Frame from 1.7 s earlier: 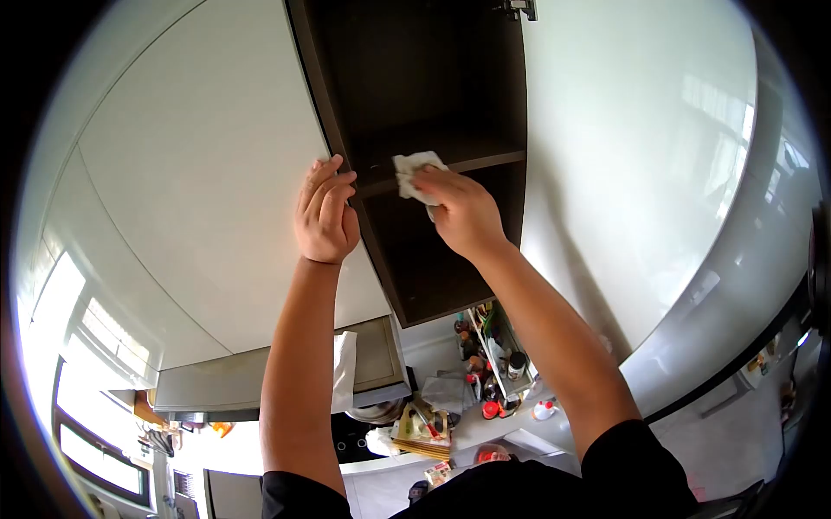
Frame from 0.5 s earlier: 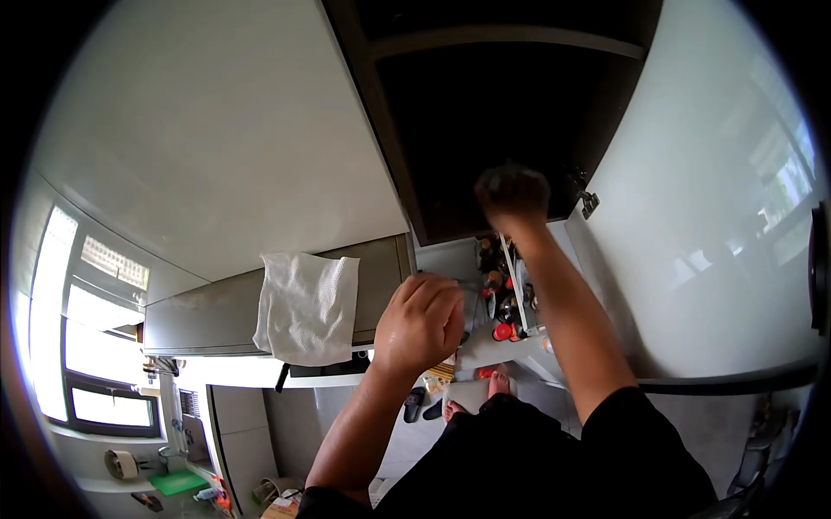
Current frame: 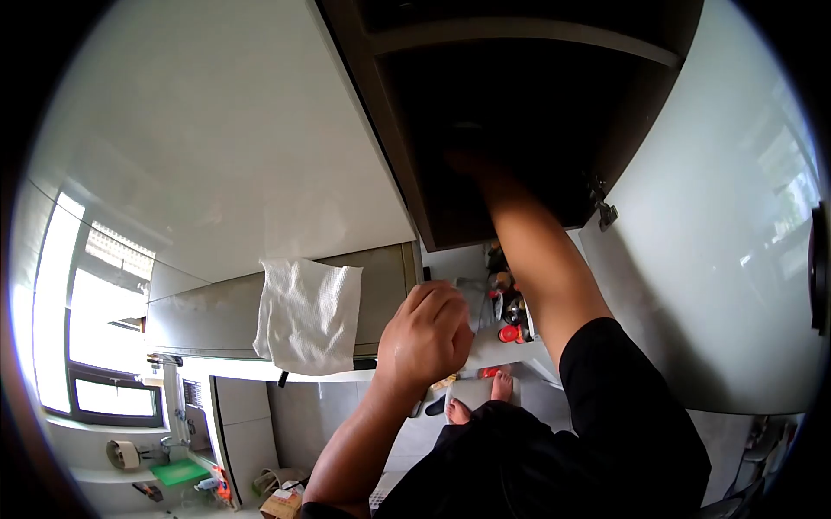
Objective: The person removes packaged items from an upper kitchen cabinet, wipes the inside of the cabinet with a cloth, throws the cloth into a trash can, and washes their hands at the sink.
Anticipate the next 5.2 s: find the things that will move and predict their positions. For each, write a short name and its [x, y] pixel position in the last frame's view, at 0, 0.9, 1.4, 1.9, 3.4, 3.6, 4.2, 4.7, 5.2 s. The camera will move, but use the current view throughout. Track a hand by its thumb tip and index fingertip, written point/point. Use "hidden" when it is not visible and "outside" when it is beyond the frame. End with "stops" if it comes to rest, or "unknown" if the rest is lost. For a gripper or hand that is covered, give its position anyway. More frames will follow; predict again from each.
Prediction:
crumpled white wiping cloth: hidden hidden [445, 176] [491, 147] hidden hidden [435, 167] hidden hidden
left hand: [460, 314]/[463, 307] [454, 315]/[458, 307] [455, 315]/[460, 311] [453, 317]/[458, 314] [453, 317]/[459, 310] [456, 318]/[459, 313] [485, 301]/[479, 263] [497, 268]/[498, 246] [496, 251]/[499, 248]
right hand: [445, 137]/[444, 135] [427, 138]/[421, 130] [443, 196]/[436, 190] [509, 137]/[498, 135] [501, 121]/[509, 111] [441, 129]/[446, 114] [444, 160]/[437, 155] [489, 160]/[488, 150] [499, 114]/[505, 108]

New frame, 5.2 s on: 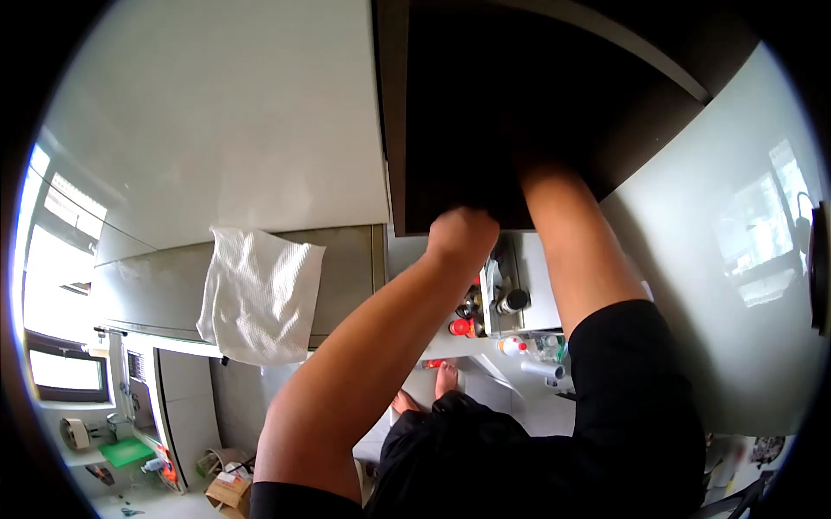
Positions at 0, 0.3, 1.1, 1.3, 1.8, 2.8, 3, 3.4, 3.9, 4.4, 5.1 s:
crumpled white wiping cloth: hidden hidden [540, 173] [544, 186] [534, 188] [435, 189] [469, 168] [436, 148] [426, 146] [416, 145] [416, 196]
left hand: [471, 245]/[474, 241] [471, 248]/[476, 243] [473, 246]/[476, 237] [468, 242]/[472, 234] [466, 206]/[463, 201] [431, 240]/[448, 222] [421, 241]/[438, 224] [415, 237]/[428, 219] [410, 247]/[426, 229] [415, 228]/[424, 210] [413, 228]/[420, 204]
right hand: [489, 104]/[496, 99] [504, 119]/[511, 110] [542, 181]/[542, 172] [542, 210]/[544, 205] [536, 213]/[535, 207] [437, 202]/[437, 197] [463, 160]/[465, 157] [436, 170]/[434, 161] [415, 113]/[416, 103] [415, 156]/[409, 150] [424, 214]/[411, 199]

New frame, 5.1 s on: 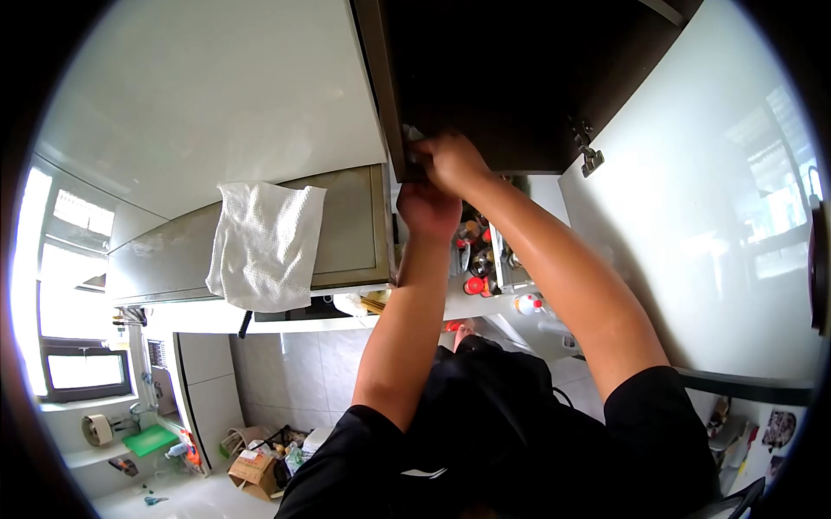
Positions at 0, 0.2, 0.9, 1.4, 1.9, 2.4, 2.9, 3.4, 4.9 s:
crumpled white wiping cloth: [414, 141] [418, 143] [430, 138] [415, 155] [447, 151] [432, 160] [414, 170] [520, 150] hidden
left hand: [414, 174]/[420, 150] [411, 173]/[415, 151] [410, 175]/[418, 153] [410, 179]/[417, 157] [402, 177]/[407, 158] [402, 177]/[406, 158] [410, 180]/[418, 159] [413, 179]/[420, 161] [419, 187]/[434, 169]
right hand: [423, 158]/[410, 145] [423, 150]/[419, 139] [439, 156]/[434, 151] [420, 168]/[418, 169] [441, 133]/[436, 131] [442, 129]/[444, 118] [425, 168]/[412, 162] [527, 162]/[520, 143] [500, 87]/[502, 81]

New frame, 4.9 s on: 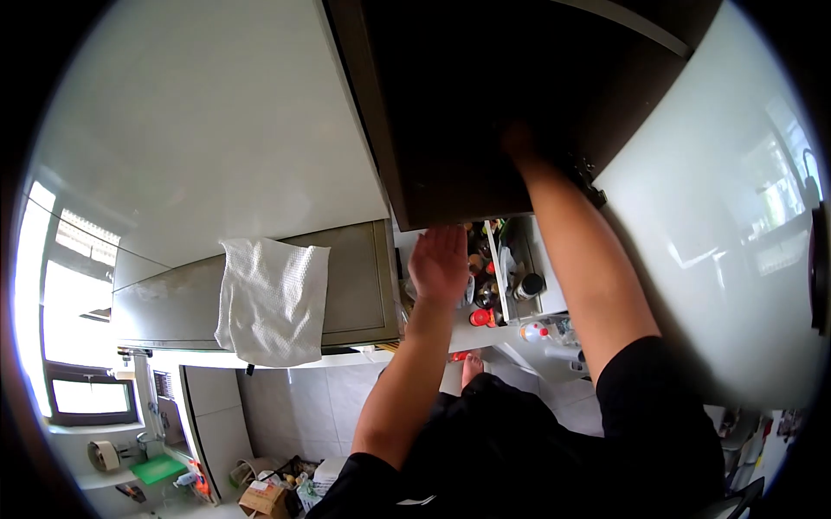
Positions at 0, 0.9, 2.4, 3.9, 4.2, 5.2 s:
crumpled white wiping cloth: hidden hidden hidden [424, 213] [437, 308] [331, 459]
left hand: [422, 233]/[436, 215] [416, 227]/[427, 207] [430, 233]/[446, 218] [422, 246]/[440, 228] [430, 283]/[451, 264] [315, 451]/[319, 460]
right hand: [497, 121]/[499, 114] [424, 165]/[421, 161] [488, 152]/[485, 144] [435, 231]/[422, 217] [451, 317]/[437, 306] [437, 377]/[452, 386]

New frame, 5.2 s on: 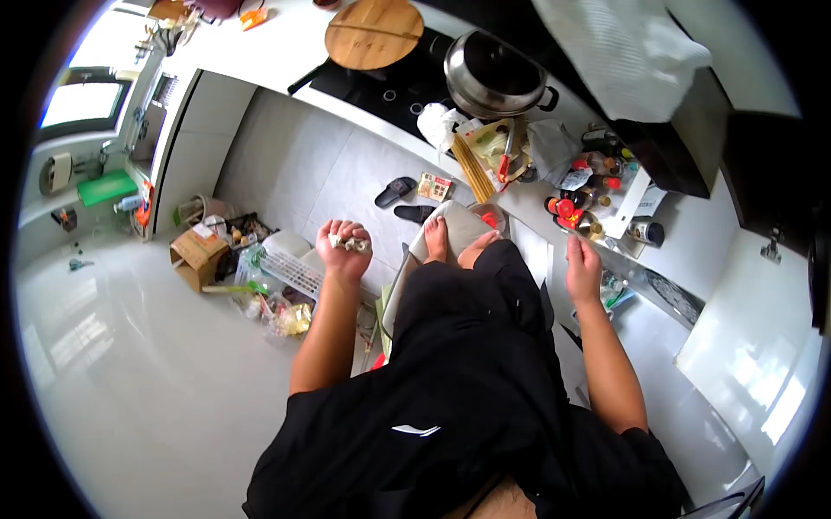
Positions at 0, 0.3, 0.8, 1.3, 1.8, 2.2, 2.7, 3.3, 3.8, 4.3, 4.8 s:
crumpled white wiping cloth: [349, 243] [391, 249] [433, 250] [495, 219] [438, 169] [399, 143] [372, 126] [376, 143] [348, 152] [263, 166] [187, 209]
left hand: [334, 221]/[334, 236] [374, 218]/[372, 239] [424, 210]/[422, 235] [505, 191]/[496, 205] [456, 155]/[444, 157] [419, 130]/[406, 133] [389, 108]/[376, 114] [388, 121]/[376, 130] [351, 129]/[343, 140] [253, 152]/[250, 162] [179, 207]/[178, 210]
right hand: [574, 238]/[571, 258] [616, 273]/[614, 268] [677, 363]/[683, 359] [681, 363]/[687, 364] [684, 354]/[677, 352] [683, 355]/[677, 354] [671, 349]/[664, 345] [481, 283]/[473, 271] [482, 263]/[477, 257] [422, 173]/[416, 174] [265, 120]/[266, 123]

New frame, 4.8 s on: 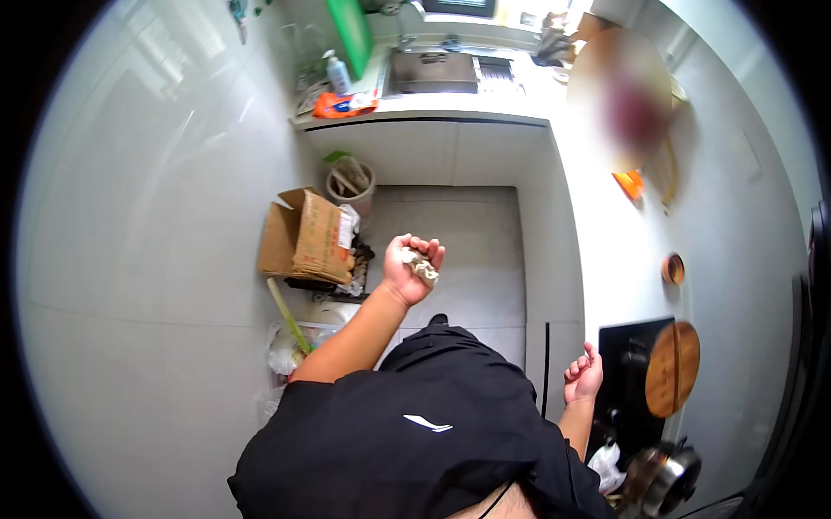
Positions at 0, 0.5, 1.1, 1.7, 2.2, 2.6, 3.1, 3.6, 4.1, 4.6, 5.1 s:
crumpled white wiping cloth: [419, 265] [381, 185] [349, 162] hidden hidden hidden hidden hidden hidden hidden hidden
left hand: [412, 237]/[412, 245] [366, 182]/[372, 176] [333, 165]/[341, 160] [323, 152]/[333, 155] [359, 74]/[365, 73] [417, 60]/[433, 67] [445, 60]/[442, 74] [434, 67]/[442, 75] [434, 68]/[436, 72] [439, 62]/[440, 74] [420, 69]/[428, 71]
right hand: [596, 352]/[587, 347] [538, 179]/[531, 184] [351, 139]/[348, 147] [347, 128]/[345, 135] [421, 32]/[418, 37] [442, 56]/[439, 64] [442, 67]/[431, 74] [433, 65]/[426, 68] [432, 69]/[427, 72] [438, 54]/[422, 59] [425, 60]/[428, 65]

